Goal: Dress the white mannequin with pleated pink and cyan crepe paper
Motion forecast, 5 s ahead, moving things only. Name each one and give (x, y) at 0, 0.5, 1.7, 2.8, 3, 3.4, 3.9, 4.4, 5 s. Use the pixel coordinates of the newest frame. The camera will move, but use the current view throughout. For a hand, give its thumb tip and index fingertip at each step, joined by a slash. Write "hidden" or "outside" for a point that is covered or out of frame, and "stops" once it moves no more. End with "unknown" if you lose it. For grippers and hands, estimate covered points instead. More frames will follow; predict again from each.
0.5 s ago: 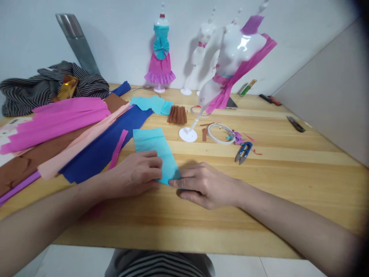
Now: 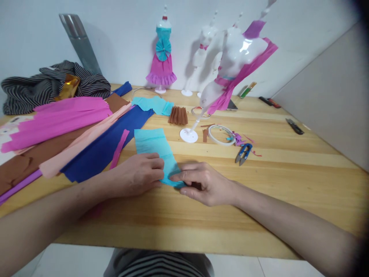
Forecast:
left hand: (163, 179)/(156, 183) (162, 175)/(155, 183) (162, 172)/(156, 181) (159, 179)/(159, 182) (158, 180)/(159, 181) (159, 179)/(159, 183) (154, 175)/(152, 186) (162, 179)/(158, 183) (160, 175)/(156, 185)
right hand: (179, 189)/(170, 184) (175, 186)/(179, 184) (178, 180)/(181, 185) (179, 180)/(172, 180) (179, 180)/(173, 181) (179, 181)/(173, 182) (179, 180)/(170, 178) (179, 182)/(170, 181) (173, 188)/(169, 181)

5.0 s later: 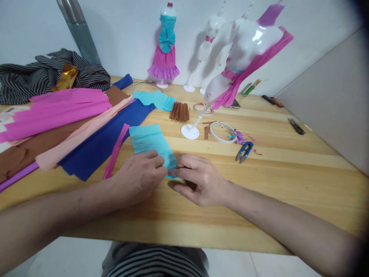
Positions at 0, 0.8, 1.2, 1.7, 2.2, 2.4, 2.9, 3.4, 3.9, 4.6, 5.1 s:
creased cyan crepe paper sheet: (152, 147) (150, 143) (145, 130) (169, 132) (168, 133) (171, 128) (173, 130) (177, 125) (177, 121) (175, 124) (173, 116)
left hand: (160, 171)/(156, 181) (161, 166)/(159, 172) (161, 153)/(162, 160) (168, 120)/(173, 125) (171, 113)/(172, 121) (173, 107)/(172, 113) (176, 104)/(176, 109) (174, 92)/(178, 97) (171, 82)/(181, 85) (180, 81)/(176, 86) (176, 95)/(177, 77)
right hand: (173, 183)/(169, 177) (175, 168)/(170, 170) (181, 156)/(179, 163) (182, 119)/(183, 129) (186, 117)/(184, 127) (194, 111)/(191, 120) (202, 105)/(201, 116) (224, 85)/(211, 93) (232, 83)/(226, 78) (232, 84)/(225, 84) (222, 89)/(215, 74)

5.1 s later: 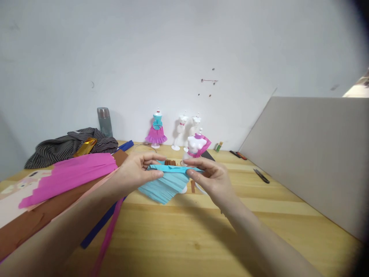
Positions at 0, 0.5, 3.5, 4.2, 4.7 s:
creased cyan crepe paper sheet: (165, 183) (165, 191) (118, 160) stops
long smooth cyan crepe paper sheet: (151, 157) (151, 157) (151, 157) (152, 187) (160, 194)
left hand: (166, 173)/(166, 160) (170, 176)/(169, 168) (158, 155)/(156, 151) (149, 173)/(144, 176) (151, 196)/(158, 195)
right hand: (187, 170)/(183, 163) (185, 173)/(181, 166) (156, 212)/(144, 201) (161, 196)/(159, 173) (166, 182)/(171, 191)

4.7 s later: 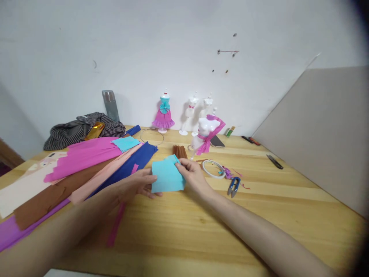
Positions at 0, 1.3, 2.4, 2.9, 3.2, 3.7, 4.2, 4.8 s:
long smooth cyan crepe paper sheet: (168, 175) hidden (148, 162) (150, 172) (156, 181) (149, 170) (145, 162) (144, 161)
right hand: (174, 164)/(179, 173) (171, 176)/(166, 158) (163, 188)/(157, 178) (169, 175)/(169, 162) (170, 174)/(162, 173) (163, 189)/(159, 171) (169, 174)/(168, 170) (171, 169)/(172, 171)

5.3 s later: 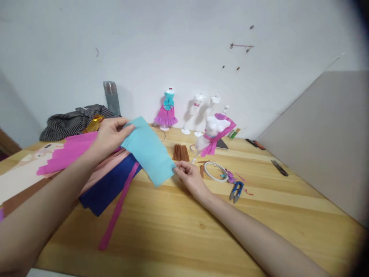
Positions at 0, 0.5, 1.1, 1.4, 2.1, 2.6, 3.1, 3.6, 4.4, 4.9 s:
long smooth cyan crepe paper sheet: (148, 151) (169, 162) (163, 164) (161, 169) (162, 174) stops
left hand: (135, 127)/(133, 133) (162, 172)/(158, 178) (159, 182)/(157, 186) (154, 192)/(151, 198) (157, 198)/(146, 201) (155, 200)/(146, 204) (154, 199)/(149, 204) (152, 198)/(148, 204) stops
right hand: (172, 169)/(171, 167) (170, 179)/(174, 151) (171, 178)/(167, 180) (169, 192)/(163, 193) (164, 198)/(173, 201) (166, 203)/(177, 201) (162, 199)/(173, 203) (161, 199)/(172, 201) (166, 197)/(169, 198) (166, 198)/(170, 196)

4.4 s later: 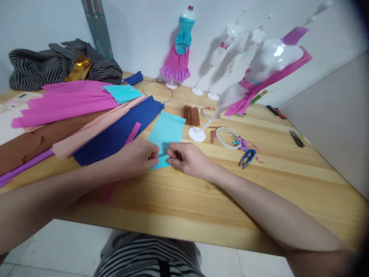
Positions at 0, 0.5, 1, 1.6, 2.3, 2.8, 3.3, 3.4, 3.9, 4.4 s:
left hand: (154, 160)/(150, 164) (152, 162)/(150, 164) (150, 163)/(153, 164) (146, 166)/(145, 168) (155, 172)/(152, 169) (154, 160)/(150, 168) (155, 162)/(151, 165) (154, 159)/(149, 165) (157, 157)/(153, 162) (160, 144)/(161, 148)
right hand: (170, 160)/(173, 160) (169, 161)/(175, 159) (169, 163)/(176, 161) (170, 161)/(167, 168) (167, 166)/(168, 167) (166, 170)/(166, 167) (167, 162)/(168, 166) (167, 160)/(168, 163) (165, 159)/(163, 156) (171, 145)/(174, 145)

